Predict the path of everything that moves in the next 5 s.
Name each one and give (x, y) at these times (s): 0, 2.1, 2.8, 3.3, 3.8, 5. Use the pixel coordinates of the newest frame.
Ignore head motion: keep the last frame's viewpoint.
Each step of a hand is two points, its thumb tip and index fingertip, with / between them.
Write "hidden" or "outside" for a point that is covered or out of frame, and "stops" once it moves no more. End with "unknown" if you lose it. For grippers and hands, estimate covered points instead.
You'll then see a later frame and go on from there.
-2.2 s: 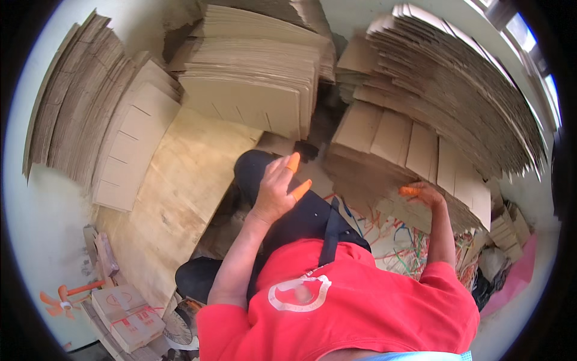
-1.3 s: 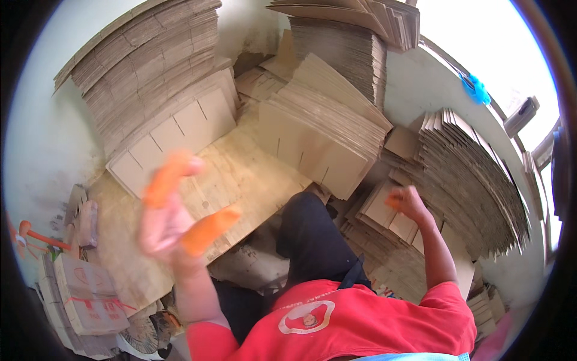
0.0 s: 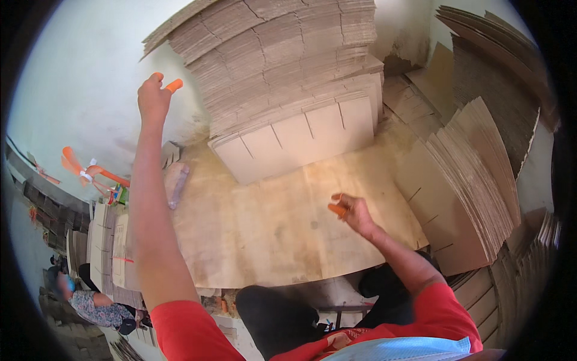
bundle of long slotted cardboard sheets: (225, 9) (228, 8) (283, 196) (315, 158) (315, 154) (300, 121)
left hand: (173, 88)/(160, 80) (142, 59)/(144, 58) (173, 267)/(169, 253) (230, 190)/(232, 198) (274, 182)/(256, 153) (156, 50)/(174, 64)
right hand: (330, 207)/(332, 200) outside (438, 161)/(440, 152) (395, 129)/(405, 139) (371, 135)/(370, 141) outside

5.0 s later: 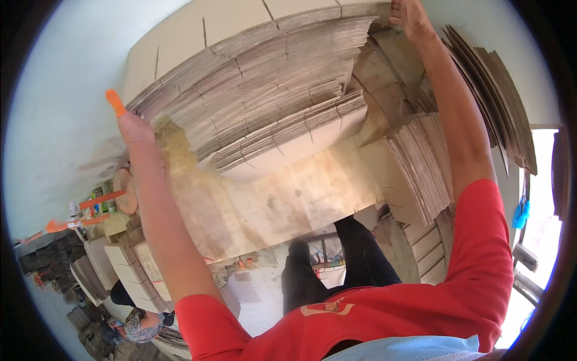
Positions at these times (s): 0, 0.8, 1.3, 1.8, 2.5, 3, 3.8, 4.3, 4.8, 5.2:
bundle of long slotted cardboard sheets: (243, 25) (238, 57) (280, 120) (274, 164) (271, 144) (277, 162) (311, 225) stops
short slotted cardboard sheet: (389, 180) (389, 180) (389, 180) (389, 180) (389, 180) (389, 180) (389, 180) (428, 181) (409, 177) (396, 171)
long slotted cardboard sheet: hidden hidden hidden hidden hidden hidden (281, 147) (281, 147) (266, 124) (277, 138)
left hand: (109, 94)/(130, 86) (127, 118)/(134, 114) (132, 192)/(133, 182) (194, 254)/(193, 241) (184, 199)/(190, 182) (188, 207)/(190, 185) (296, 221)/(296, 218) (291, 184)/(278, 177) (297, 129)/(293, 126) (303, 138)/(307, 135)
right hand: outside outside (425, 99)/(419, 78) (405, 145)/(391, 135) (382, 98)/(372, 97) (360, 125)/(339, 122) (413, 186)/(424, 182) (429, 206)/(433, 203) (400, 211)/(400, 210) (384, 209)/(383, 207)

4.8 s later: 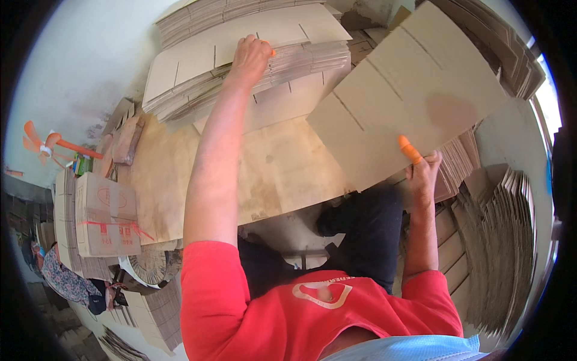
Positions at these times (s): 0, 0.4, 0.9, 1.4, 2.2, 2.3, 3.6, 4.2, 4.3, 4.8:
short slotted cardboard sheet: (406, 99) (388, 99) (397, 99) (398, 95) (377, 81) (373, 80) (368, 71) (354, 75) (357, 80) (351, 82)
long slotted cardboard sheet: (234, 45) (239, 42) (242, 64) (232, 104) (306, 191) stops
long slotted cardboard sheet: hidden hidden hidden (242, 47) (242, 47) (242, 47) (233, 82) (255, 142) (286, 159) (286, 159)
left hand: (266, 54)/(262, 52) (266, 47)/(270, 44) (278, 73)/(286, 62) (277, 104)/(286, 93) (319, 129)/(302, 102) (311, 106)/(291, 81) (286, 80)/(301, 66) (332, 148)/(328, 121) (322, 111)/(306, 82) (281, 50)/(280, 45)
right hand: (406, 146)/(406, 144) (380, 141)/(378, 141) (373, 138)/(375, 136) (377, 133)/(377, 133) (352, 124)/(356, 115) (350, 125)/(354, 116) (358, 131)/(348, 112) (359, 132)/(362, 122) (359, 138)/(362, 128) (360, 137)/(359, 127)

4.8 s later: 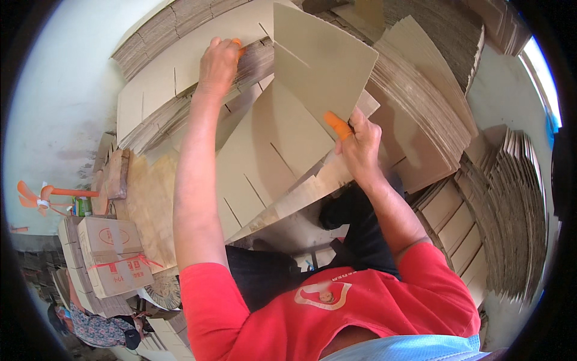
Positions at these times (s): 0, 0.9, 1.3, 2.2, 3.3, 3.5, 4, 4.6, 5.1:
short slotted cardboard sheet: (320, 70) (302, 76) (301, 113) (336, 143) stops
long slotted cardboard sheet: (293, 188) (293, 188) (293, 188) (293, 188) (276, 208) (276, 206) (273, 205) stops
long slotted cardboard sheet: (191, 65) (173, 162) (216, 182) (233, 164) (207, 205) (207, 205) (207, 205) (184, 205) (204, 180)
short slotted cardboard sheet: hidden hidden hidden (382, 128) (301, 146) (301, 149) (292, 160) (278, 184) (268, 189)
left hand: (239, 53)/(236, 48) (245, 109)/(255, 97) (232, 130)/(225, 129) (229, 189)/(221, 180) (274, 205)/(269, 202) (273, 204)/(268, 202) (274, 205)/(269, 199) (217, 157)/(209, 159) (206, 151)/(205, 151)
right hand: (342, 129)/(338, 119) (337, 133)/(343, 126) (291, 106)/(283, 102) (415, 132)/(426, 114) (370, 121)/(359, 70) (370, 119)/(359, 72) (345, 134)/(327, 93) (321, 151)/(294, 114) (315, 158)/(289, 132)

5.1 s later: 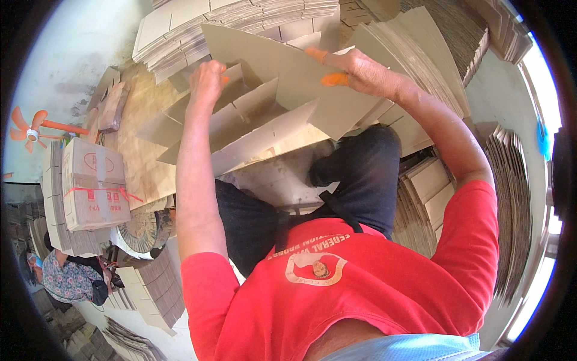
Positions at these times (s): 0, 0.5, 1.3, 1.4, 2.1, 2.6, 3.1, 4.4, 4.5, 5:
long slotted cardboard sheet: (266, 135) (266, 135) (266, 135) (266, 135) (258, 143) (256, 142) (259, 137) (284, 122) stops
long slotted cardboard sheet: (212, 99) (215, 89) (185, 111) stops
short slotted cardboard sheet: (293, 77) (287, 87) (298, 91) stops
short slotted cardboard sheet: hidden hidden (392, 92) (393, 91) (283, 71) (257, 82) (248, 95) (260, 115) stops
short slotted cardboard sheet: hidden hidden hidden hidden hidden hidden hidden (393, 89) (395, 88) (392, 58)
left hand: (218, 77)/(218, 76) (217, 78)/(213, 80) (231, 130)/(220, 117) (232, 131)/(220, 119) (250, 140)/(243, 136) (251, 137)/(244, 132) (250, 132)/(245, 130) (226, 143)/(214, 127) (226, 143)/(213, 128) (210, 157)/(197, 144)
right hand: (328, 82)/(310, 55) (323, 99)/(308, 86) (419, 98)/(427, 89) (421, 95)/(429, 89) (341, 47)/(336, 29) (280, 62)/(277, 44) (268, 89)/(256, 73) (420, 100)/(426, 92) (424, 98)/(428, 91) (430, 40)/(438, 12)

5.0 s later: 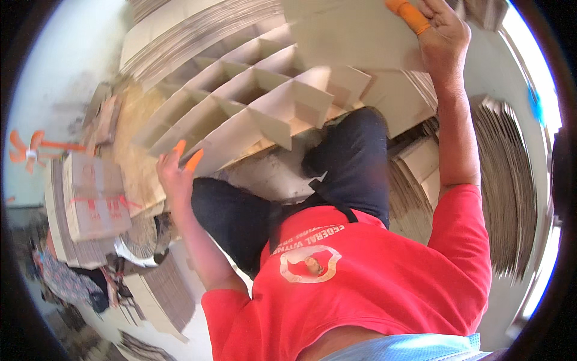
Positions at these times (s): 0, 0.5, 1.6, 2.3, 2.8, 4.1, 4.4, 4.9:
short slotted cardboard sheet: (338, 83) (338, 83) (338, 83) (338, 83) (313, 76) hidden hidden hidden
long slotted cardboard sheet: (236, 135) (218, 152) (244, 137) (233, 130) (224, 119) (146, 163) (145, 159) (145, 156)
long slotted cardboard sheet: (189, 93) (189, 93) (189, 93) (184, 98) (217, 99) hidden hidden hidden
short slotted cardboard sheet: (356, 32) (194, 97) (185, 121) (187, 126) (198, 120) hidden hidden hidden
short slotted cardboard sheet: hidden hidden (361, 61) (361, 61) (361, 61) (361, 61) (373, 70) (387, 50)
left hand: (199, 153)/(185, 142) (200, 154)/(195, 149) (201, 148)/(198, 145) (211, 149)/(191, 130) (195, 123)/(191, 110) (169, 167)/(159, 181) (172, 157)/(165, 167) (190, 108)/(179, 109)
right hand: (389, 7)/outside (201, 76)/(189, 61) (204, 121)/(193, 113) (214, 65)/(221, 38) (246, 114)/(245, 98) (403, 75)/(414, 66) (400, 72)/(410, 67) (417, 60)/(419, 60)

